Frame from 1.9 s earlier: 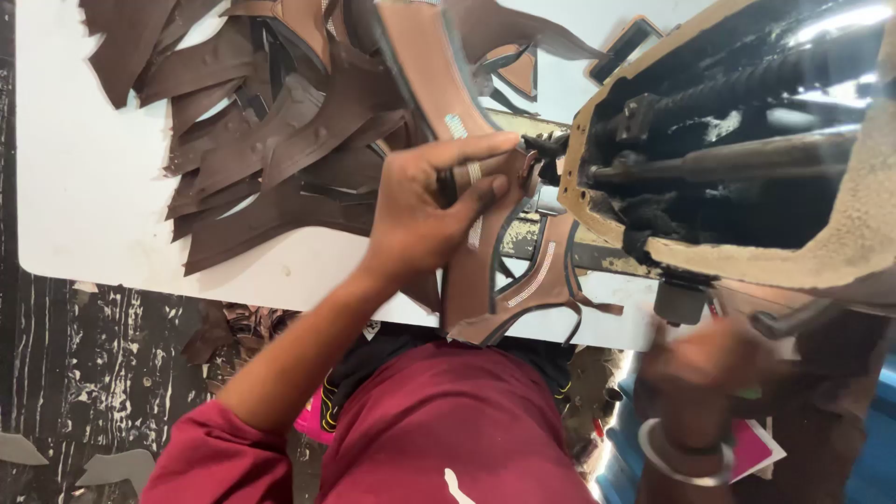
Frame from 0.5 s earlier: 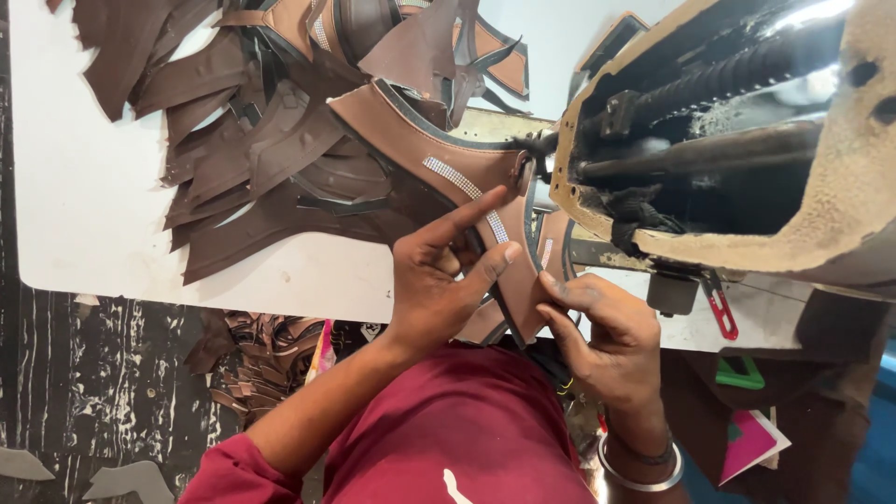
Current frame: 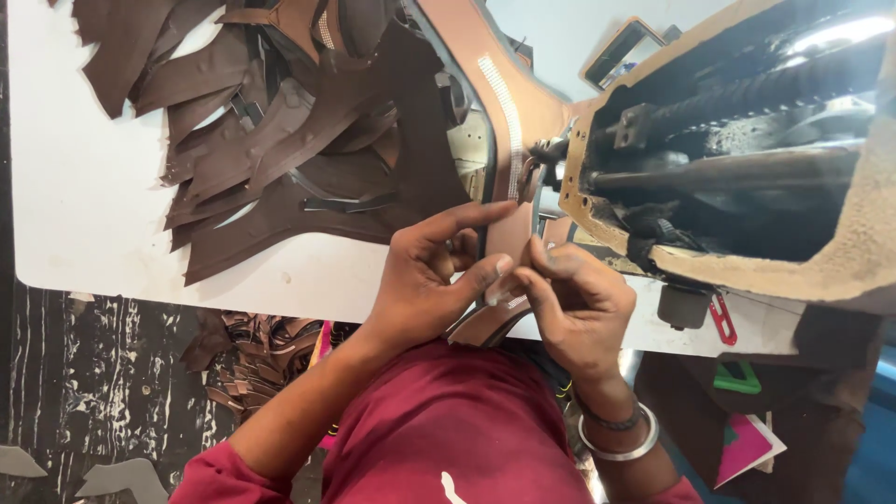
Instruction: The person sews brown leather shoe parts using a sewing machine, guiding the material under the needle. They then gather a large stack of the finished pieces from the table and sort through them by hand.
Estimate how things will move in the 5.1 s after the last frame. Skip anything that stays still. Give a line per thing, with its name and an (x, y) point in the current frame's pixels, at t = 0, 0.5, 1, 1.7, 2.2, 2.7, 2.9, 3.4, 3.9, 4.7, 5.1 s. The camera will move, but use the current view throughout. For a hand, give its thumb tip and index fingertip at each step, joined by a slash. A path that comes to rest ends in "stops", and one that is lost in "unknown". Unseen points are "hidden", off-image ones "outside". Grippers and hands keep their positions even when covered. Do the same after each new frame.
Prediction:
tan leather sandal upper with rhinestone strip: (511, 133) (546, 104) (440, 65) (471, 166) (491, 284) (481, 285) (480, 280) (505, 228) (515, 157) (543, 80) (543, 46)
left hand: (503, 261)/(507, 201) (512, 179)/(539, 119) (517, 177)/(509, 138) (534, 298)/(544, 231) (509, 256)/(510, 197) (505, 250)/(510, 192) (504, 235)/(512, 174) (507, 263)/(495, 187) (520, 193)/(488, 115) (530, 167)/(525, 125) (529, 104)/(510, 55)
right hand: (522, 272)/(528, 252) (526, 268)/(525, 249) (503, 281)/(506, 247) (475, 342)/(461, 305) (485, 354)/(489, 344) (486, 359)/(494, 346) (490, 355)/(502, 342) (528, 304)/(540, 295) (534, 264)/(545, 263) (523, 248)/(517, 257) (548, 233)/(539, 231)

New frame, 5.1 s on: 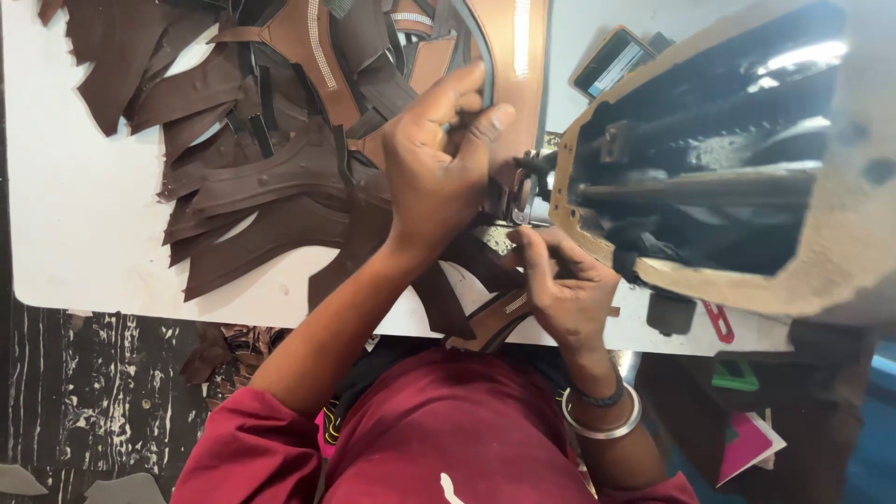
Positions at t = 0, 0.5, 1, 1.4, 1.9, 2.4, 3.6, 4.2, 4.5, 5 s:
tan leather sandal upper with rhinestone strip: (515, 56) (492, 93) (492, 93) (492, 93) (492, 93) (492, 93) hidden hidden hidden hidden
tan leather sandal upper with rhinestone strip: (501, 314) (520, 303) (545, 301) (503, 301) (500, 296) (502, 227) (461, 189) (476, 217) (466, 201) (472, 182)
left hand: (503, 112)/(483, 65) (459, 266)/(445, 256) (517, 291)/(513, 237) (506, 252)/(499, 201) (510, 225)/(506, 164) (501, 265)/(492, 178) (487, 195)/(512, 162) (504, 221)/(499, 180) (499, 205)/(502, 166) (509, 196)/(518, 167)
right hand: (531, 237)/(522, 236) (529, 261)/(563, 236) (549, 308)/(592, 274) (517, 297)/(531, 252) (535, 326)/(538, 298) (522, 284)/(526, 258) (598, 255)/(550, 195) (641, 247)/(644, 219) (839, 342)/(861, 339) (831, 332)/(895, 341)

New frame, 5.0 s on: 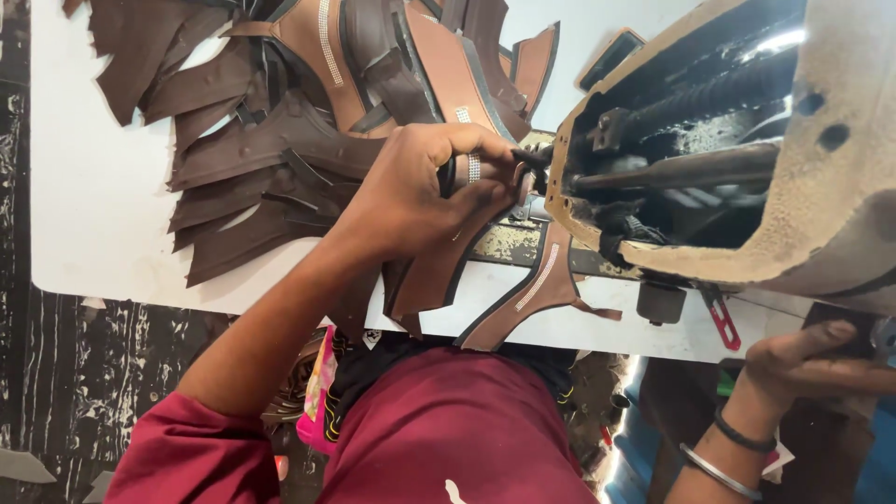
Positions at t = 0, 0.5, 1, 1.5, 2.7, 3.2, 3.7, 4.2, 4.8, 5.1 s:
tan leather sandal upper with rhinestone strip: (462, 175) (447, 180) (450, 204) (461, 198) (411, 119) (424, 185) (447, 286) (455, 283) (453, 286) (446, 280)
left hand: (501, 189)/(510, 161) (489, 196)/(498, 156) (487, 206)/(484, 162) (493, 226)/(473, 166) (495, 199)/(494, 151) (488, 288)/(442, 216) (476, 251)/(475, 191) (480, 249)/(481, 190) (480, 249)/(486, 194) (473, 237)/(482, 180)
right hand: (837, 328)/outside (636, 319)/(677, 288) (508, 298)/(510, 264) (528, 315)/(528, 290) (501, 291)/(501, 260) (454, 299)/(445, 272) (455, 353)/(462, 339) (462, 355)/(472, 343) (461, 354)/(462, 343) (464, 351)/(469, 343)

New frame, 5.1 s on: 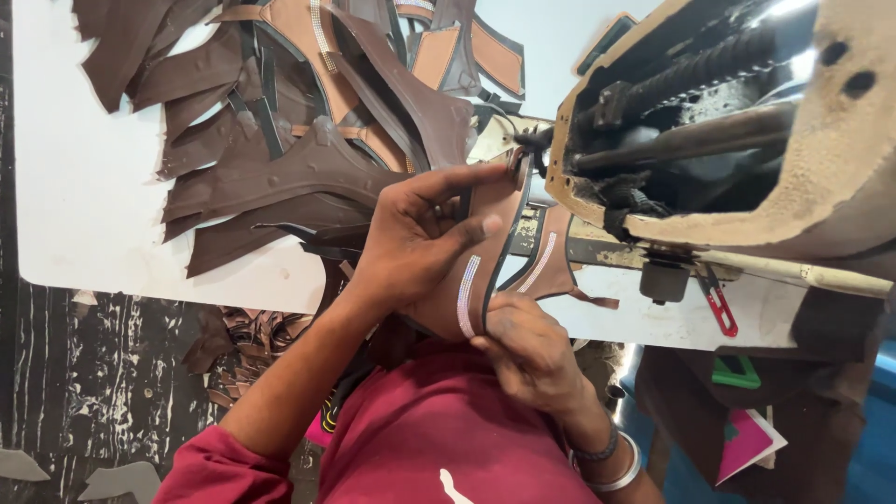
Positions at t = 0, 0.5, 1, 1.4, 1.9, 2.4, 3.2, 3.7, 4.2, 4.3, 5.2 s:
tan leather sandal upper with rhinestone strip: (462, 269) (488, 237) (514, 171) (514, 132) (514, 100) (491, 19) (486, 95) (486, 95) (486, 95) (486, 95) hidden
tan leather sandal upper with rhinestone strip: (549, 263) (549, 263) (549, 263) (549, 263) (549, 263) (549, 263) (564, 279) (510, 291) (506, 285) (509, 282) (521, 202)
left hand: (490, 226)/(501, 168) (501, 214)/(486, 135) (511, 211)/(499, 136) (502, 225)/(486, 164) (507, 172)/(505, 128) (488, 116)/(474, 72) (508, 273)/(513, 229) (506, 260)/(507, 212) (504, 240)/(496, 179) (506, 233)/(499, 169) (510, 243)/(492, 150)
right hand: (475, 341)/(481, 333) (508, 301)/(522, 295) (527, 247)/(530, 256) (504, 266)/(510, 272) (505, 246)/(496, 253) (556, 235)/(549, 231) (545, 307)/(580, 280) (513, 308)/(526, 266) (534, 314)/(537, 288) (540, 318)/(541, 291) (536, 276)/(535, 247)

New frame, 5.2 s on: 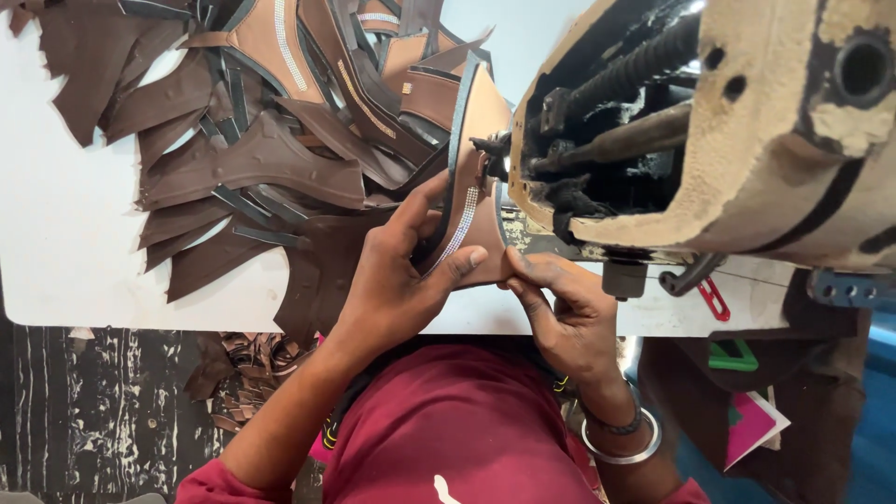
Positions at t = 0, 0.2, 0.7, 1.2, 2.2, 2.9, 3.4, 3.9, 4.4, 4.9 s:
tan leather sandal upper with rhinestone strip: (473, 210) (476, 207) (480, 207) (481, 206) (464, 204) (467, 152) (430, 133) (424, 150) (411, 162) (423, 184)
left hand: (481, 251)/(457, 162) (484, 247)/(460, 157) (485, 247)/(461, 161) (485, 247)/(462, 159) (476, 238)/(457, 152) (475, 173)/(489, 119) (461, 145)/(462, 25) (446, 160)/(468, 139) (448, 176)/(464, 149) (449, 198)/(456, 164)
right hand: (513, 281)/(509, 253) (512, 283)/(512, 258) (516, 282)/(515, 258) (516, 283)/(516, 260) (506, 278)/(506, 260) (502, 250)/(500, 223) (523, 227)/(505, 192) (524, 230)/(499, 186) (526, 220)/(498, 183) (578, 237)/(568, 203)

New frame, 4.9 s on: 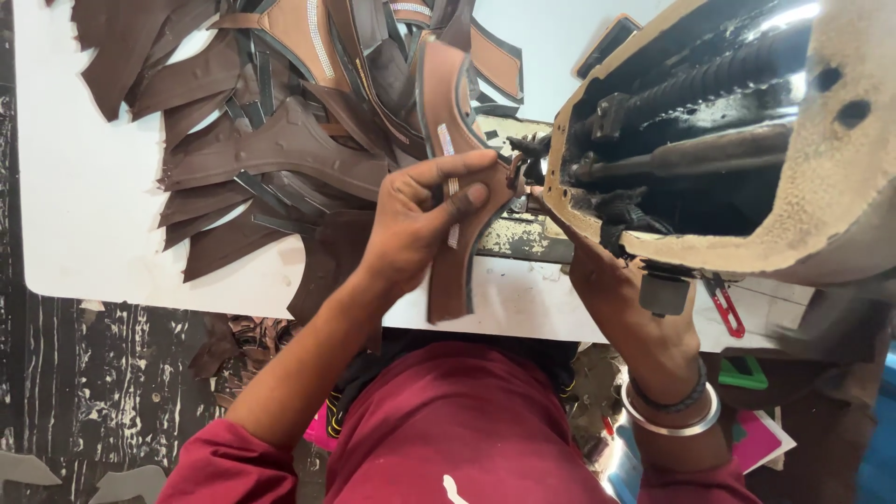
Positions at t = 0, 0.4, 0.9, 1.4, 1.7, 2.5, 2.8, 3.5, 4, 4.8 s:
tan leather sandal upper with rhinestone strip: (462, 182) (478, 225) (466, 206) (464, 182) (467, 179) (466, 173) (473, 190) (465, 212) (469, 209) (509, 136)
left hand: (482, 196)/(491, 161) (499, 228)/(490, 180) (498, 206)/(494, 154) (497, 191)/(511, 149) (499, 191)/(512, 148) (494, 193)/(517, 152) (504, 206)/(514, 158) (491, 228)/(489, 174) (493, 233)/(488, 179) (492, 226)/(501, 167)
right hand: (612, 244)/(604, 209) (623, 229)/(642, 206) (850, 339)/(872, 329) (837, 313)/outside (844, 316)/outside (837, 345)/outside (677, 307)/(734, 283) (510, 288)/(517, 235) (521, 296)/(522, 262) (518, 252)/(516, 229)

